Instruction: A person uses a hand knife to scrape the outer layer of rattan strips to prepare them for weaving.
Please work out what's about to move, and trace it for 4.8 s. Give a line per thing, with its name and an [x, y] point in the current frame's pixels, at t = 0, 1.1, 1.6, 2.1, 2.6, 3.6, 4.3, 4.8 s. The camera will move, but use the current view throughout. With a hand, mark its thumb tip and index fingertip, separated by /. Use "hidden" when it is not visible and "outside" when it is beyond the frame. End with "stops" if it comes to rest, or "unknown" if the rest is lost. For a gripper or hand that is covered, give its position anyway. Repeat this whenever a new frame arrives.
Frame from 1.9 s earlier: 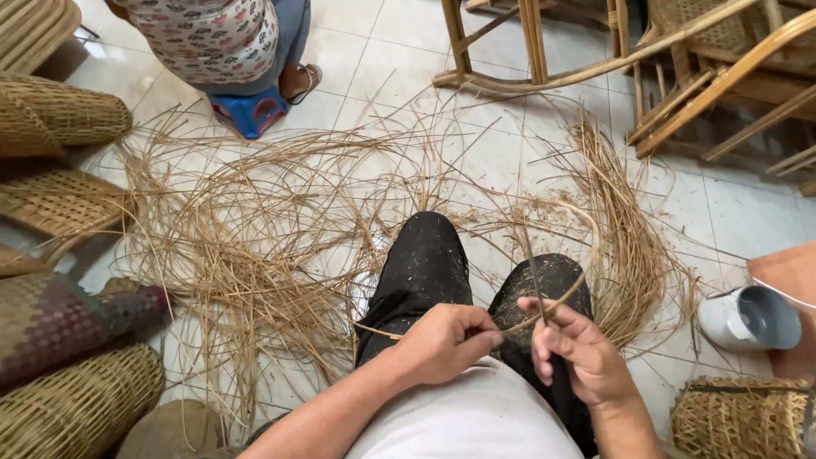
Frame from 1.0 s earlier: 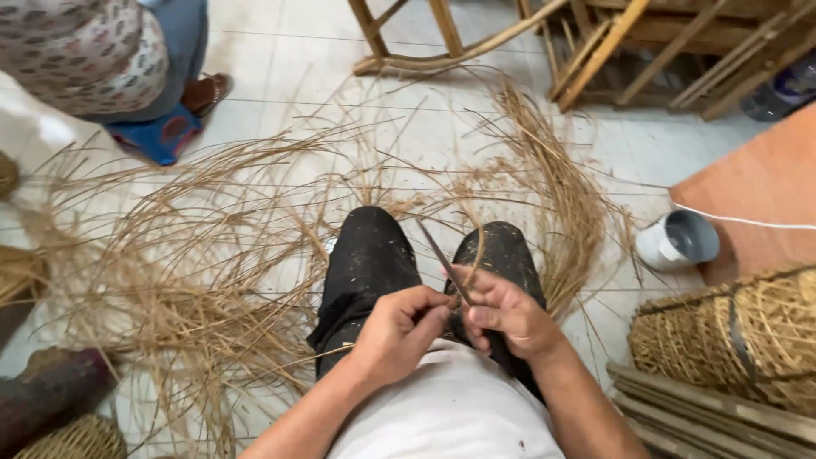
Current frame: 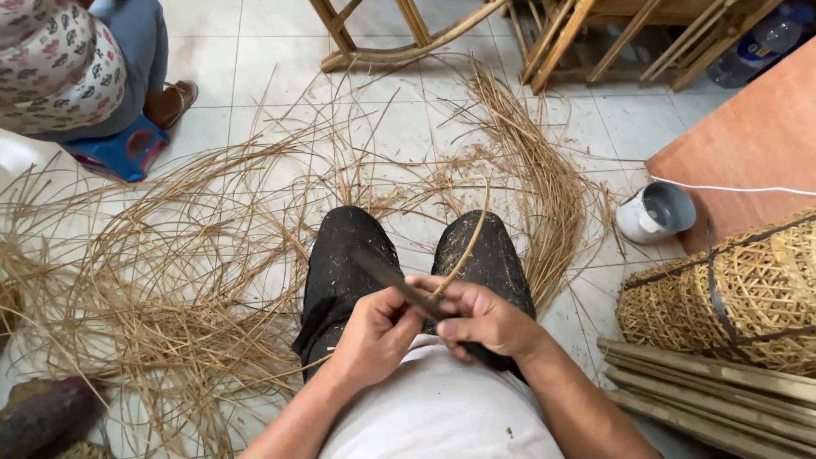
knife with black handle: [431, 309] [445, 268] [425, 312] [425, 307] [425, 304] [420, 309] [422, 306] [502, 280]
long thin rattan strip: [436, 293] [428, 296] [433, 296] [434, 296] [433, 294] [425, 292] [421, 291] [418, 296]
left hand: [423, 308]/[439, 309] [418, 313]/[422, 310] [428, 320]/[450, 324] [434, 321]/[446, 313] [431, 319]/[443, 319] [424, 322]/[429, 310] [412, 314]/[426, 320] [407, 312]/[421, 306]
right hand: [439, 332]/[409, 281] [443, 293]/[440, 247] [434, 333]/[422, 267] [430, 328]/[421, 267] [428, 325]/[424, 261] [427, 331]/[420, 264] [438, 327]/[422, 271] [503, 277]/[487, 240]

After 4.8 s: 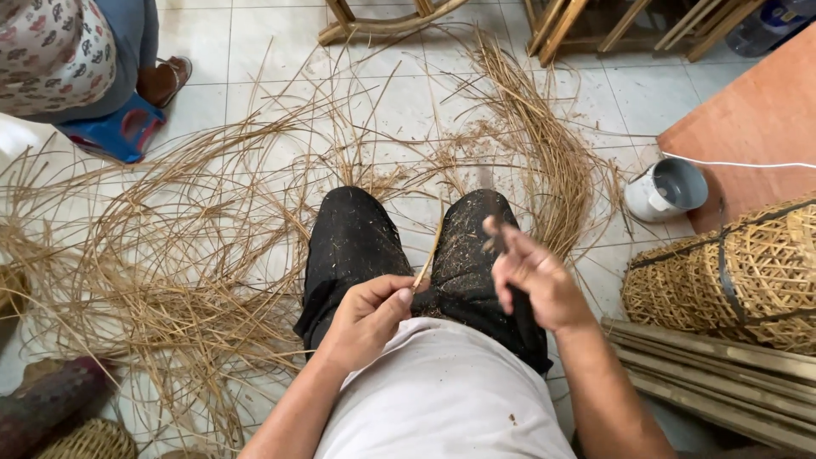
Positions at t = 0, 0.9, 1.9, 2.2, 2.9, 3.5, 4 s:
knife with black handle: [506, 261] [461, 300] [440, 298] [435, 297] [434, 284] [468, 303] [577, 255]
long thin rattan strip: [420, 278] [423, 283] [425, 280] [421, 280] [419, 272] [439, 269] [426, 284]
left hand: [408, 294]/[423, 288] [421, 294]/[418, 309] [418, 296]/[435, 291] [422, 302]/[440, 287] [416, 282]/[414, 295] [418, 306]/[437, 276] [416, 294]/[438, 276]
right hand: [507, 259]/[491, 220] [456, 316]/[429, 259] [450, 319]/[428, 275] [446, 323]/[421, 276] [443, 309]/[443, 242] [476, 314]/[446, 275] [585, 234]/[559, 210]

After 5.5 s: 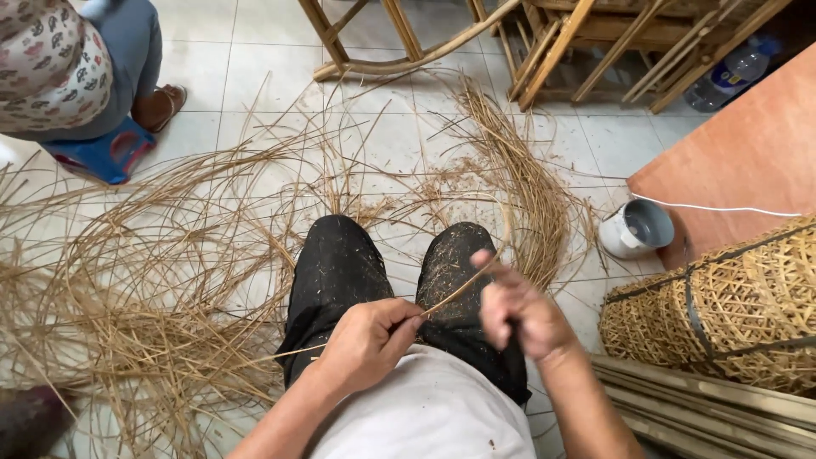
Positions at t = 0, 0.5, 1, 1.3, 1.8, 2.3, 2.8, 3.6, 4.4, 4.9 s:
knife with black handle: [507, 293] [505, 290] [474, 319] [509, 293] [502, 297] [483, 324] [474, 319] [507, 285] [426, 314] [416, 314]
long thin rattan strip: [433, 309] [431, 307] [434, 332] [432, 317] [437, 324] [426, 301] [433, 311] [416, 295] [426, 300] [422, 300]
left hand: [420, 320]/[420, 329] [416, 318]/[418, 325] [422, 328]/[429, 340] [413, 326]/[419, 339] [418, 328]/[424, 337] [410, 315]/[411, 327] [415, 325]/[414, 338] [399, 311]/[418, 309] [419, 322]/[431, 319] [420, 316]/[429, 320]
right hand: [491, 304]/[475, 261] [503, 298]/[478, 249] [465, 326]/[446, 321] [504, 321]/[472, 264] [489, 303]/[469, 296] [479, 329]/[447, 280] [466, 331]/[436, 286] [501, 292]/[479, 244] [431, 336]/[417, 281] [425, 338]/[421, 278]

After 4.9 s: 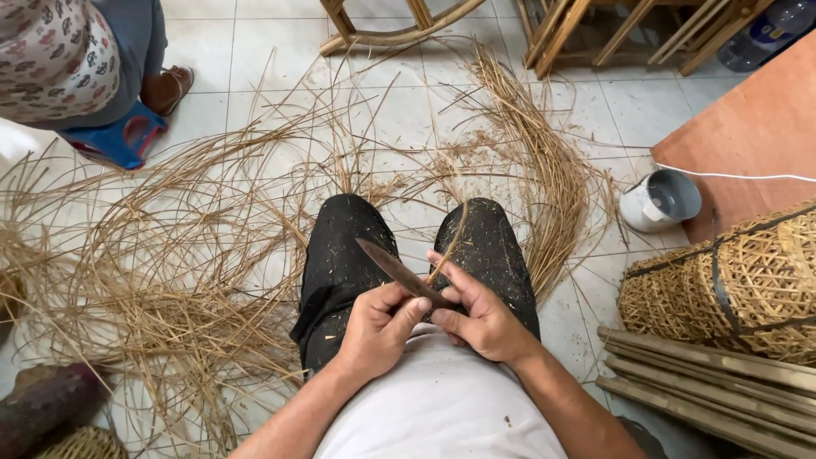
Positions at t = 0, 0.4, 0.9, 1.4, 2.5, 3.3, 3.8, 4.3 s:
knife with black handle: [426, 293] [446, 279] [426, 285] [454, 261] [455, 269] [471, 297] [441, 301] [509, 268]
left hand: [429, 295]/[438, 299] [410, 287]/[423, 280] [433, 288]/[443, 289] [418, 290]/[424, 281] [411, 302]/[419, 301] [416, 291]/[425, 283] [416, 300]/[422, 301] [409, 309]/[416, 317]
right hand: [436, 317]/[430, 257] [447, 298]/[442, 246] [433, 309]/[428, 250] [455, 282]/[457, 229] [454, 287]/[439, 243] [468, 312]/[440, 268] [456, 325]/[426, 279] [495, 280]/[468, 239]

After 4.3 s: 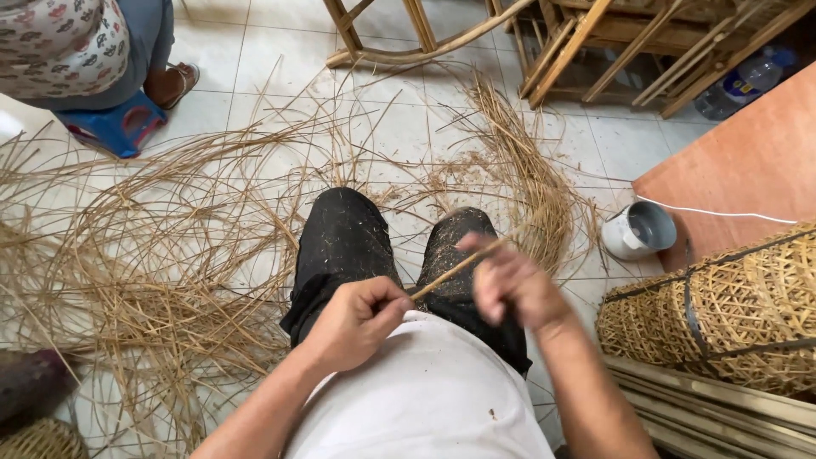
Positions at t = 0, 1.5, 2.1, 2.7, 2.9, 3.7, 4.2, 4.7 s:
knife with black handle: [500, 270] [438, 302] [496, 272] [468, 285] [467, 281] [450, 285] [432, 294] [427, 290]
left hand: [403, 303]/[409, 312] [446, 289]/[449, 303] [420, 299]/[415, 314] [417, 295]/[424, 300] [410, 293]/[416, 300] [412, 306]/[413, 317] [436, 291]/[435, 301] [419, 292]/[420, 300]
right hand: [486, 281]/[464, 241] [448, 326]/[421, 276] [488, 284]/[456, 243] [467, 294]/[444, 253] [463, 289]/[439, 252] [453, 300]/[436, 256] [436, 313]/[420, 261] [431, 307]/[430, 255]

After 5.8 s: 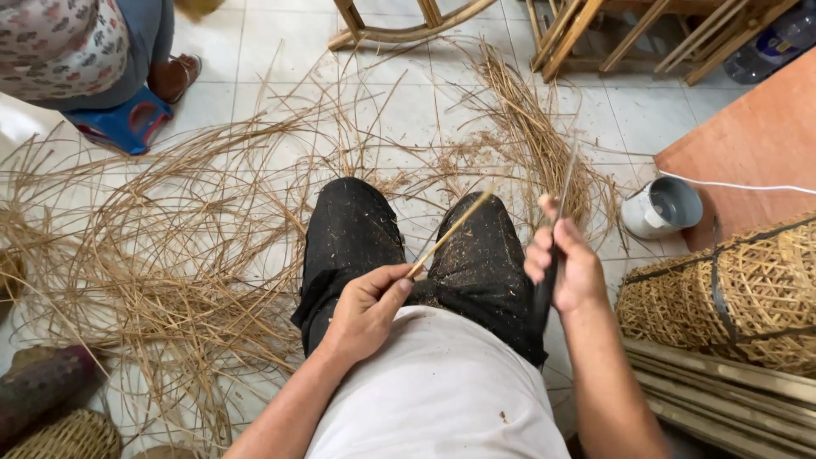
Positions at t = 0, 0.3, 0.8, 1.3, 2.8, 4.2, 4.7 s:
knife with black handle: [555, 242] [459, 287] [507, 261] [533, 238] [431, 286] [558, 231] [502, 254]
long thin rattan strip: [420, 265] [440, 279] [431, 280] [425, 283] [437, 270] [422, 270] [425, 277]
left hand: [406, 282]/[419, 272] [424, 295]/[437, 289] [413, 296]/[418, 300] [404, 300]/[400, 313] [443, 288]/[446, 297] [406, 287]/[419, 276] [402, 299]/[412, 300]
right hand: [556, 221]/[548, 208] [464, 303]/[442, 264] [497, 267]/[470, 227] [528, 229]/[513, 193] [441, 308]/[424, 254] [562, 217]/[564, 195] [490, 264]/[468, 221]

